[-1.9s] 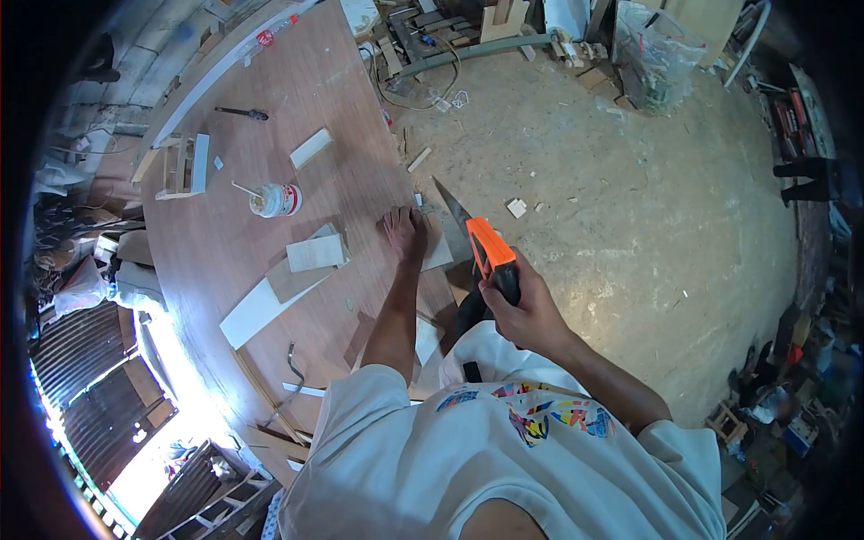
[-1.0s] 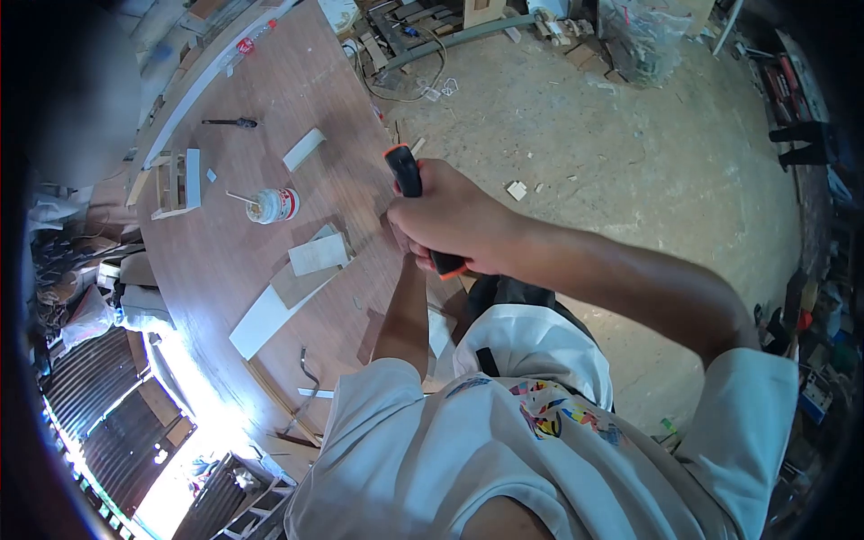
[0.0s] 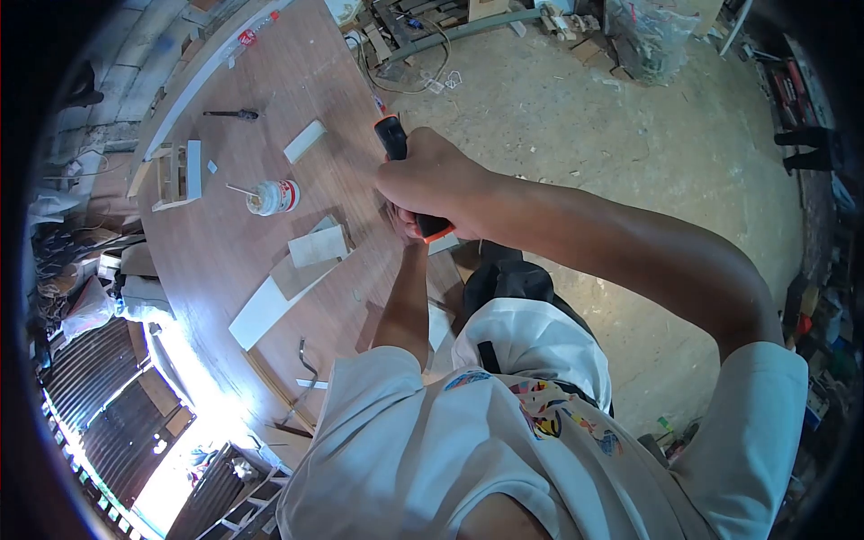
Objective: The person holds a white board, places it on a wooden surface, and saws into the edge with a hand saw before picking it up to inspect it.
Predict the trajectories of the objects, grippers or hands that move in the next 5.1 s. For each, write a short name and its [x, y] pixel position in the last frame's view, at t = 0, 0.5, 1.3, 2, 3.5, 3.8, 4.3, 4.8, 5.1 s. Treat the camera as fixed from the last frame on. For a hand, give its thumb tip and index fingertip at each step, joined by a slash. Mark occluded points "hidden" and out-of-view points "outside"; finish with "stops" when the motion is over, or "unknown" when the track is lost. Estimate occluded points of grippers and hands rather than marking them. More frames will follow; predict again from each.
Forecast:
hand saw with orange and black handle: [400, 151] [436, 202] [440, 189] [420, 172] [422, 176] [422, 180] [438, 191] [460, 204] [549, 175]
small white board with saw slit: [443, 243] [437, 234] [437, 237] [441, 232] [439, 237] [440, 227] [436, 229] [440, 222] [429, 229]
right hand: [392, 183]/[391, 183] [435, 244]/[447, 241] [420, 218]/[430, 215] [410, 178]/[411, 180] [415, 185]/[415, 184] [403, 160]/[403, 165] [437, 232]/[439, 228] [463, 258]/[467, 256] [545, 246]/[549, 246]

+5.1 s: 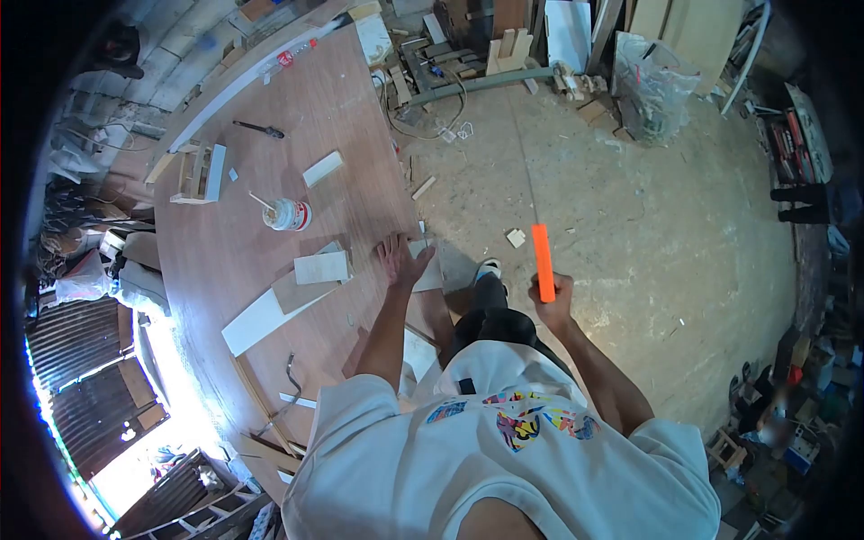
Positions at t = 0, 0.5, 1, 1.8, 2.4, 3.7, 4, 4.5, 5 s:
hand saw with orange and black handle: [537, 224] [525, 243] [556, 221] [575, 236] [528, 279] [478, 232] [450, 218] [436, 216] [422, 207]
small white board with saw slit: [425, 266] [424, 246] [478, 267] [500, 271] [422, 272] [438, 260] [439, 259] [435, 263] [440, 270]
left hand: [430, 246]/[407, 236] [439, 265]/[418, 253] [451, 289]/[495, 251] [478, 299]/[507, 260] [444, 286]/[405, 270] [418, 227]/[415, 228] [417, 226]/[413, 226] [418, 227]/[414, 229] [428, 236]/[415, 221]
right hand: [530, 288]/[533, 288] [530, 308]/[535, 309] [548, 300]/[555, 308] [562, 305]/[567, 317] [529, 314]/[534, 323] [483, 282]/[484, 266] [460, 270]/[465, 258] [437, 255]/[438, 242] [415, 218]/[420, 215]

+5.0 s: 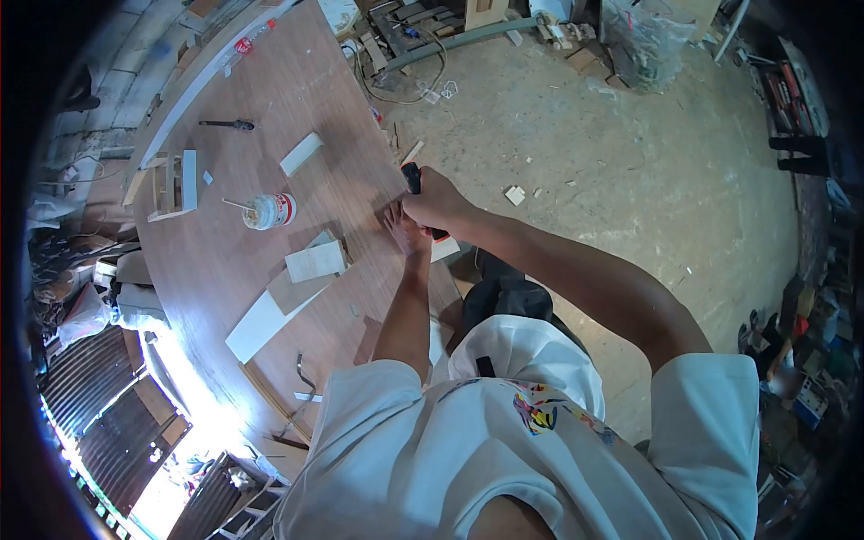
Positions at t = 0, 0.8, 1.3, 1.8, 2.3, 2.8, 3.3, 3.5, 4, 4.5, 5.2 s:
hand saw with orange and black handle: [416, 186] [408, 209] [424, 166] [416, 184] [423, 195] [421, 185] [425, 198] [437, 189] [429, 216] [452, 163] [425, 185]
small white board with saw slit: [443, 246] [442, 243] [441, 244] [441, 243] [439, 235] [442, 244] [439, 235] [439, 243] [442, 224] [439, 230] [435, 244]
right hand: [410, 200]/[415, 195] [389, 181]/[388, 185] [415, 187]/[414, 184] [408, 195]/[410, 194] [401, 174]/[403, 180] [417, 195]/[427, 186] [411, 180]/[414, 183] [433, 213]/[437, 206] [439, 264]/[440, 258] [454, 203]/[456, 181] [429, 222]/[423, 200]

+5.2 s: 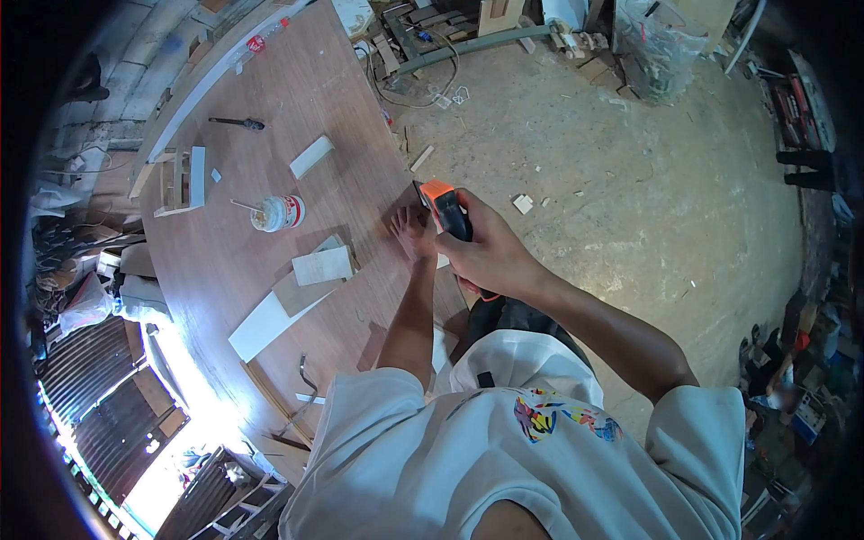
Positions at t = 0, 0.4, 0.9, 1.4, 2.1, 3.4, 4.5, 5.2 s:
hand saw with orange and black handle: [439, 200] [447, 200] [427, 180] [414, 168] [433, 176] [441, 205] [521, 204] [465, 144]
small white board with saw slit: [443, 254] [443, 251] [449, 249] [450, 258] [449, 252] [438, 243] [430, 226] [393, 198]
left hand: [423, 210]/[418, 207] [428, 212]/[421, 210] [428, 208]/[420, 209] [435, 213]/[422, 208] [431, 212]/[421, 209] [420, 206]/[419, 212] [408, 197]/[402, 199] [412, 210]/[385, 207]
right hand: [442, 238]/[437, 215] [436, 229]/[438, 213] [418, 193]/[428, 190] [407, 200]/[413, 209] [425, 199]/[428, 198] [442, 261]/[443, 256] [528, 273]/[533, 277] [490, 194]/[494, 201]

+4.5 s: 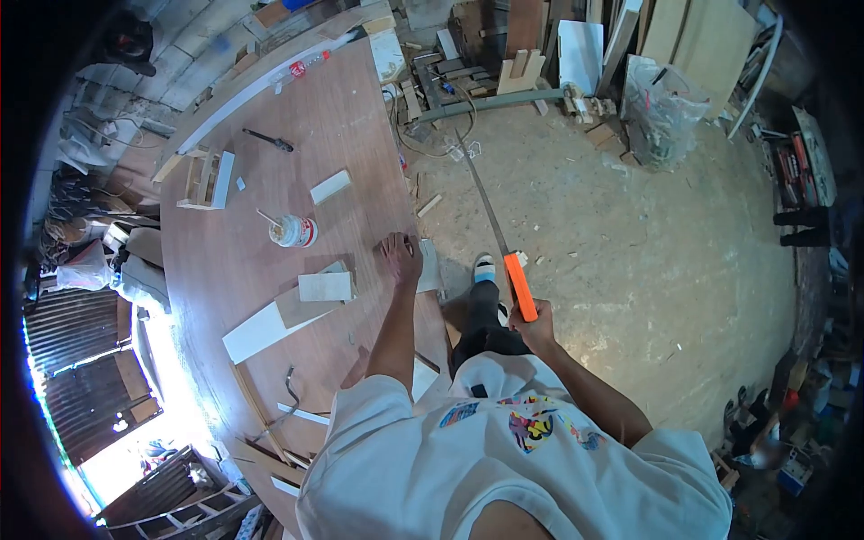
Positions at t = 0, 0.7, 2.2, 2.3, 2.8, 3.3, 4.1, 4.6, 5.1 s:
hand saw with orange and black handle: [508, 254] [465, 196] [484, 146] [482, 142] [479, 133] [478, 145] [488, 161] stops
small white board with saw slit: [427, 266] [398, 236] [418, 203] [421, 203] [428, 202] [429, 204] [434, 217] [430, 212] [423, 194]
left hand: [411, 237]/[406, 239] [413, 249]/[390, 243] [381, 221]/[421, 172] [384, 220]/[425, 172] [391, 216]/[438, 172] [396, 218]/[438, 174] [401, 231]/[442, 187] [393, 223]/[436, 185] [450, 214]/[414, 190]
right hand: [508, 315]/[512, 319] [481, 242]/[484, 248] [509, 223]/[514, 222] [508, 220]/[513, 219] [507, 213]/[511, 210] [506, 225]/[513, 225] [512, 239]/[517, 241] stops

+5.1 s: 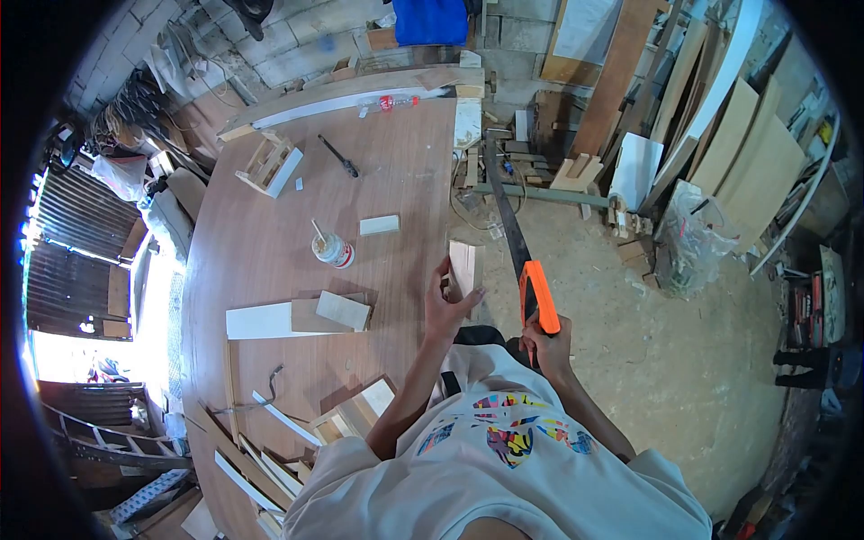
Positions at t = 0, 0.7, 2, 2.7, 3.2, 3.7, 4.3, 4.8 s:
hand saw with orange and black handle: [525, 261] [527, 266] [471, 285] [466, 284] [458, 256] [456, 244] [457, 258] [456, 231]
small white board with saw slit: [463, 267] [451, 274] [449, 310] [445, 314] stops
left hand: [479, 291]/[456, 260] [467, 293]/[427, 264] [443, 278]/[443, 270] [437, 281]/[440, 274] [446, 281]/[443, 272] [451, 285]/[443, 270] [445, 296]/[441, 281] [448, 285]/[442, 274]
right hand: [522, 328]/[527, 331] [524, 327]/[528, 330] [466, 334]/[474, 320] [455, 332]/[464, 321] [440, 260]/[449, 257] [445, 251]/[449, 251] [443, 259]/[445, 258] [444, 246]/[444, 246]

